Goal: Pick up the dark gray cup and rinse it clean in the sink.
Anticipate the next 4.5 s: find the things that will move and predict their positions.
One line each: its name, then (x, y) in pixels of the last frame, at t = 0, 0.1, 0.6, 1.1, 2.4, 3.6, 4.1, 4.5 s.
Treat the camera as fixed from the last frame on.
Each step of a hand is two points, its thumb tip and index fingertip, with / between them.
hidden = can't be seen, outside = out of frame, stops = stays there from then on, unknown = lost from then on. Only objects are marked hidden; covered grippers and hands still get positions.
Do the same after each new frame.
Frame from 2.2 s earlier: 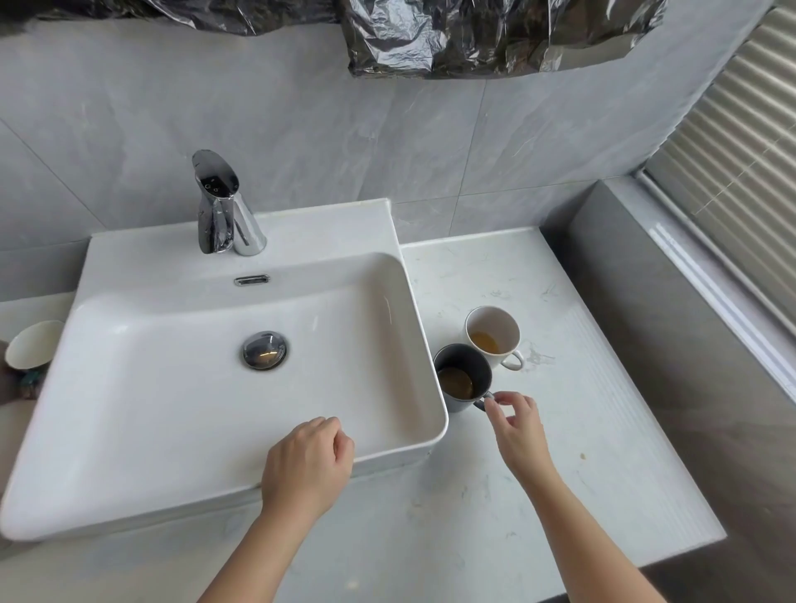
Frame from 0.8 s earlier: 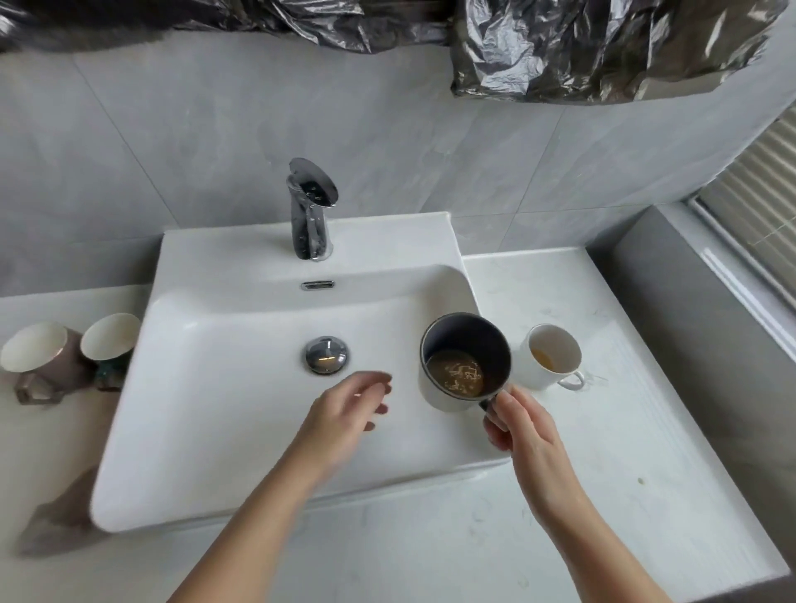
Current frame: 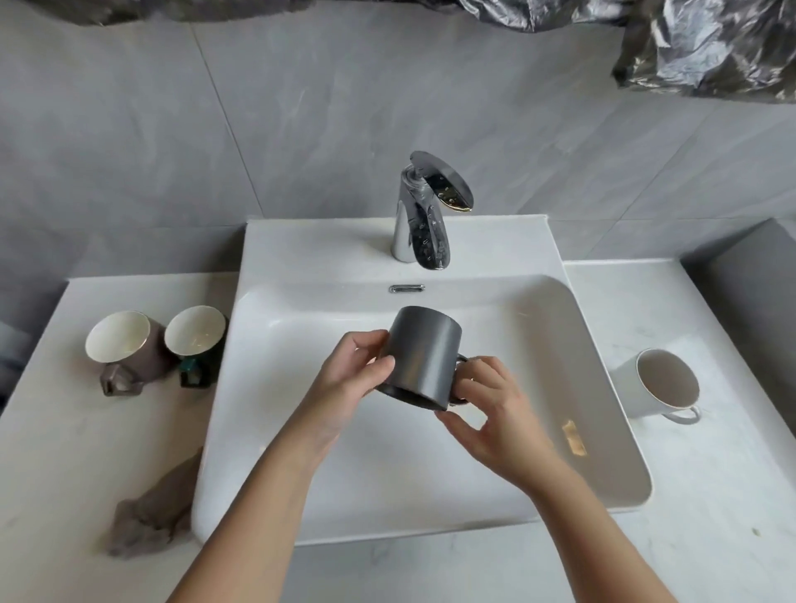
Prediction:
dark gray cup: (420, 357) (425, 365) (439, 380) (442, 332) (433, 326) (423, 337) (421, 327) (418, 342)
left hand: (391, 363)/(393, 341) (395, 383)/(395, 347) (408, 387)/(408, 351) (416, 255)/(431, 224) (379, 348)/(409, 338) (401, 372)/(435, 346) (401, 369)/(415, 371) (401, 371)/(415, 359)
right hand: (440, 404)/(448, 405) (448, 406)/(457, 407) (451, 426)/(463, 432) (456, 347)/(480, 378) (453, 339)/(478, 368) (442, 341)/(448, 311) (437, 341)/(438, 313) (428, 351)/(431, 316)

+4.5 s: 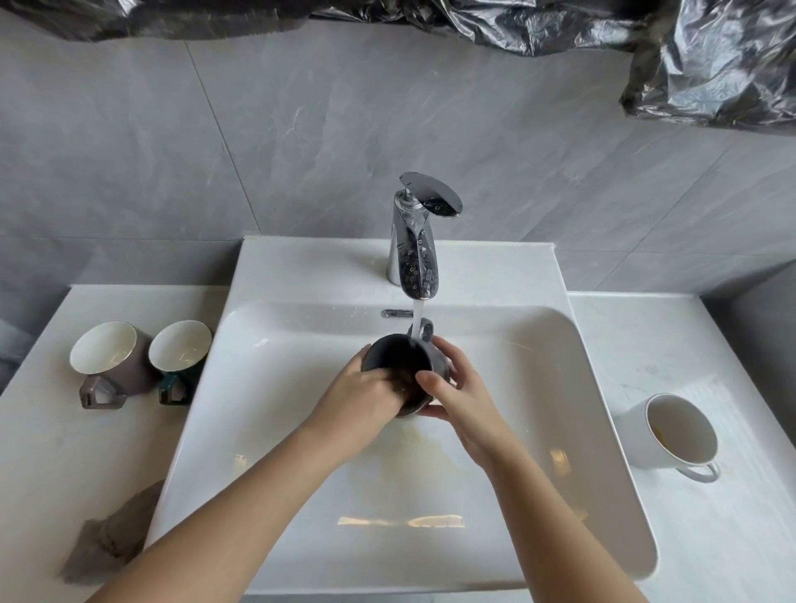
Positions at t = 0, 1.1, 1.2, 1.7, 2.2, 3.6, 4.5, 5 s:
left hand: (388, 401)/(404, 389) (410, 393)/(409, 397) (385, 405)/(411, 393) (394, 425)/(418, 385) (366, 450)/(411, 401) (406, 405)/(430, 387) (393, 409)/(446, 384) (393, 388)/(453, 360)
right hand: (414, 383)/(422, 344) (429, 366)/(438, 342) (426, 372)/(431, 343) (422, 388)/(428, 344) (422, 381)/(422, 347) (424, 368)/(434, 341) (423, 387)/(425, 360) (423, 369)/(425, 344)

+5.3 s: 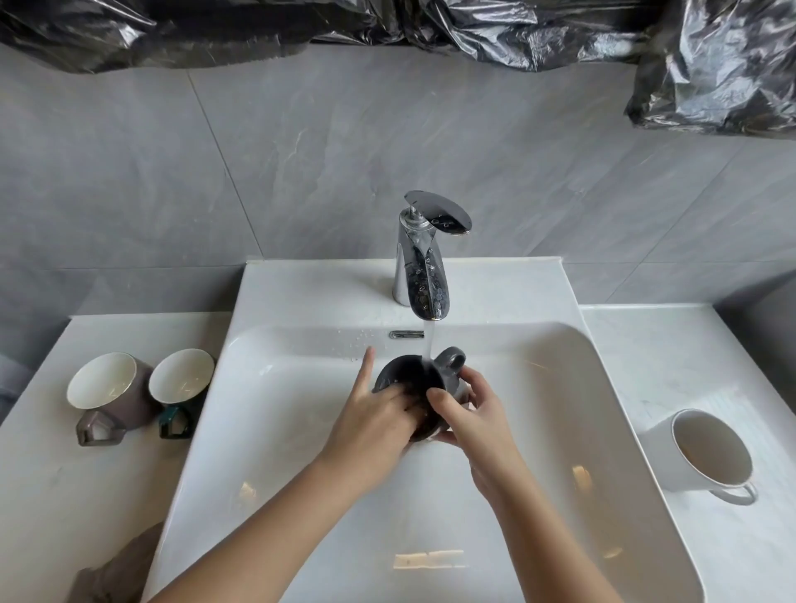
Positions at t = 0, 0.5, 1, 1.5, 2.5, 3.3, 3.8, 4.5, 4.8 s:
dark gray cup: (419, 392) (416, 393) (425, 384) (411, 364) (418, 372) (419, 379) (407, 382) (423, 368) (435, 364)
left hand: (415, 432)/(438, 410) (429, 413)/(428, 390) (402, 358)/(422, 361) (418, 356)/(427, 358) (410, 351)/(432, 355) (388, 343)/(418, 355) (371, 351)/(395, 360) (442, 395)/(433, 380) (452, 382)/(465, 364)
right hand: (425, 392)/(433, 368) (440, 387)/(434, 349) (441, 361)/(446, 332) (426, 341)/(416, 333) (444, 345)/(415, 349) (434, 383)/(442, 335) (433, 361)/(421, 342) (463, 354)/(427, 356) (467, 348)/(455, 331)

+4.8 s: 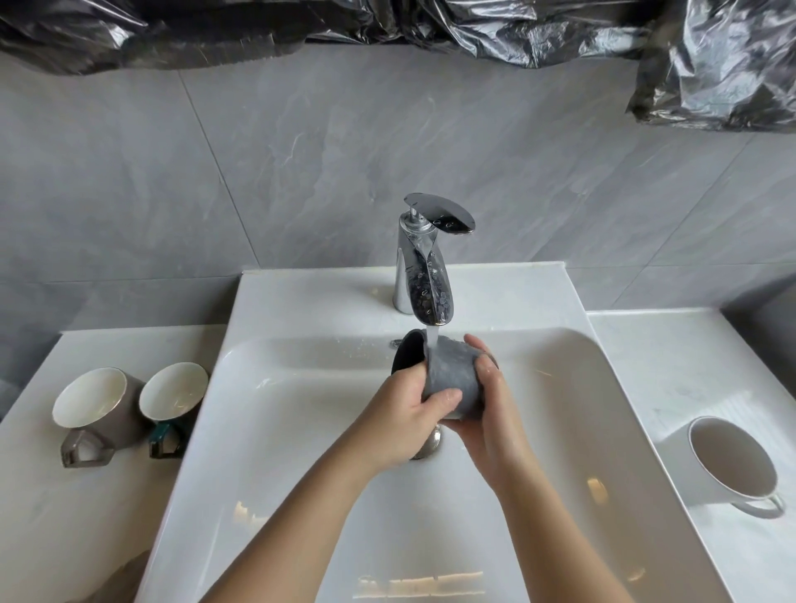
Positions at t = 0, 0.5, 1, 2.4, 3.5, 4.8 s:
dark gray cup: (439, 373) (443, 378) (446, 372) (447, 372) (429, 381) (422, 418)
left hand: (458, 391)/(471, 373) (466, 423)/(463, 425) (475, 399)/(468, 388) (456, 407)/(427, 404) (455, 417)/(444, 417) (397, 369)/(437, 392)
right hand: (472, 356)/(459, 338) (482, 360)/(469, 350) (478, 350)/(460, 344) (483, 363)/(438, 355) (466, 359)/(420, 363) (444, 367)/(433, 377)

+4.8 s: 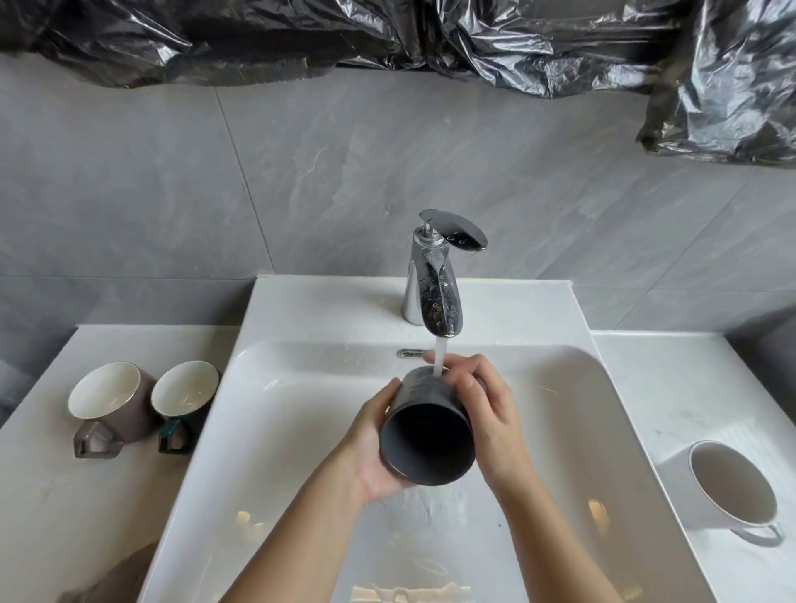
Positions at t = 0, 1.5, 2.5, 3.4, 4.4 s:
dark gray cup: (427, 426) (442, 393) (447, 395) (433, 427) (443, 393)
left hand: (403, 378)/(442, 402) (420, 339)/(459, 372) (428, 380)/(446, 376) (406, 391)/(407, 406) (381, 334)/(394, 302)
right hand: (450, 378)/(439, 387) (472, 356)/(436, 365) (472, 378)/(437, 369) (454, 373)/(465, 397) (465, 405)/(502, 432)

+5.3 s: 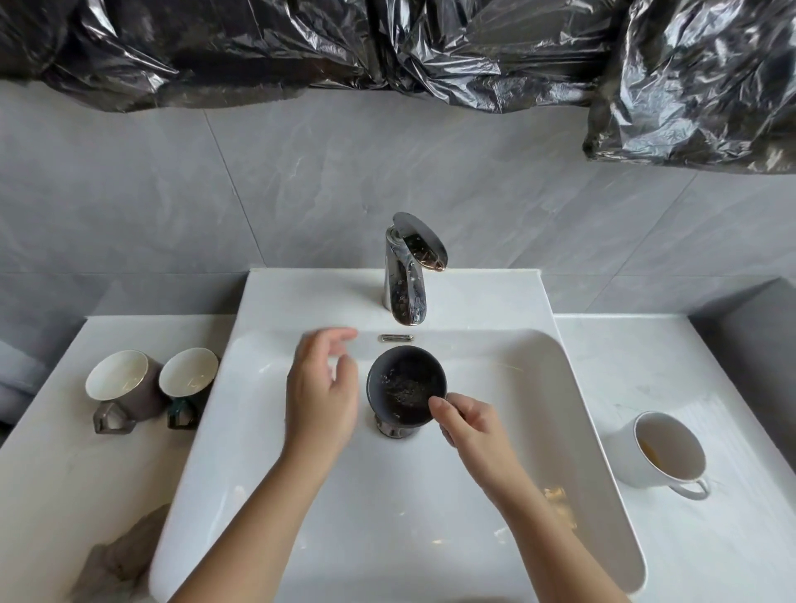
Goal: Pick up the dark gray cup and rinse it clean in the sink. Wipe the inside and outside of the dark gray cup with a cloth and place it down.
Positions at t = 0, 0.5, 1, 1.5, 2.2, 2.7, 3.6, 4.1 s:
dark gray cup: (405, 389) (395, 400) (400, 414) (358, 418) (305, 470) (315, 471) (372, 464) (376, 448)
gray cloth: (119, 559) (119, 559) (119, 559) (119, 559) (169, 526) (244, 473) (341, 450) (382, 441)
left hand: (345, 356)/(360, 335) (384, 392)/(382, 402) (387, 456)/(377, 387) (270, 416)/(274, 409) (150, 566)/(172, 536) (225, 500)/(244, 465) (358, 460)/(370, 464) (337, 478)/(394, 454)
right hand: (429, 399)/(458, 431) (411, 437)/(429, 452) (424, 442)/(429, 441) (376, 443)/(411, 478) (330, 486)/(368, 519) (338, 482)/(370, 519) (394, 471)/(422, 508) (404, 456)/(432, 491)

